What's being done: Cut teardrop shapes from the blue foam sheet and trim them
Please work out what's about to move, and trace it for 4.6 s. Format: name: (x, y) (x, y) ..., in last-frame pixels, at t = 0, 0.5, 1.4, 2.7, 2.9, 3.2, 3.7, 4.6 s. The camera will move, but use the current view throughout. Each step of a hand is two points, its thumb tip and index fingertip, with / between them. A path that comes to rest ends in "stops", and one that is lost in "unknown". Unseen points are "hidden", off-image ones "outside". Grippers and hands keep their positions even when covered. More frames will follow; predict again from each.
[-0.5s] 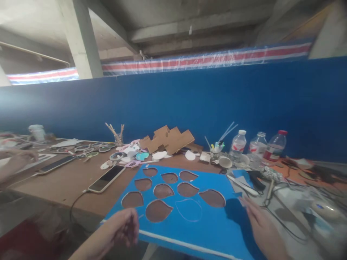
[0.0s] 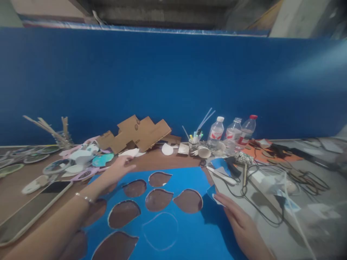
white teardrop cutout: (217, 199) (217, 197) (212, 184) (170, 159) (172, 155) (174, 153) (163, 167) (160, 166)
white teardrop cutout: (130, 153) (130, 153) (131, 151) (160, 165) (158, 162) (149, 158) (147, 156) (147, 156)
left hand: (135, 164)/(133, 158) (134, 156)/(127, 152) (126, 148)/(123, 141) (156, 164)/(155, 155) (154, 162)/(151, 155) (146, 159)/(140, 153) (164, 176)/(163, 156) (162, 174)/(159, 155)
right hand: (223, 207)/(213, 197) (224, 203)/(215, 195) (217, 189)/(212, 182) (176, 156)/(175, 157) (179, 154)/(178, 154) (180, 153)/(179, 154) (168, 162)/(168, 165) (167, 163)/(168, 166)

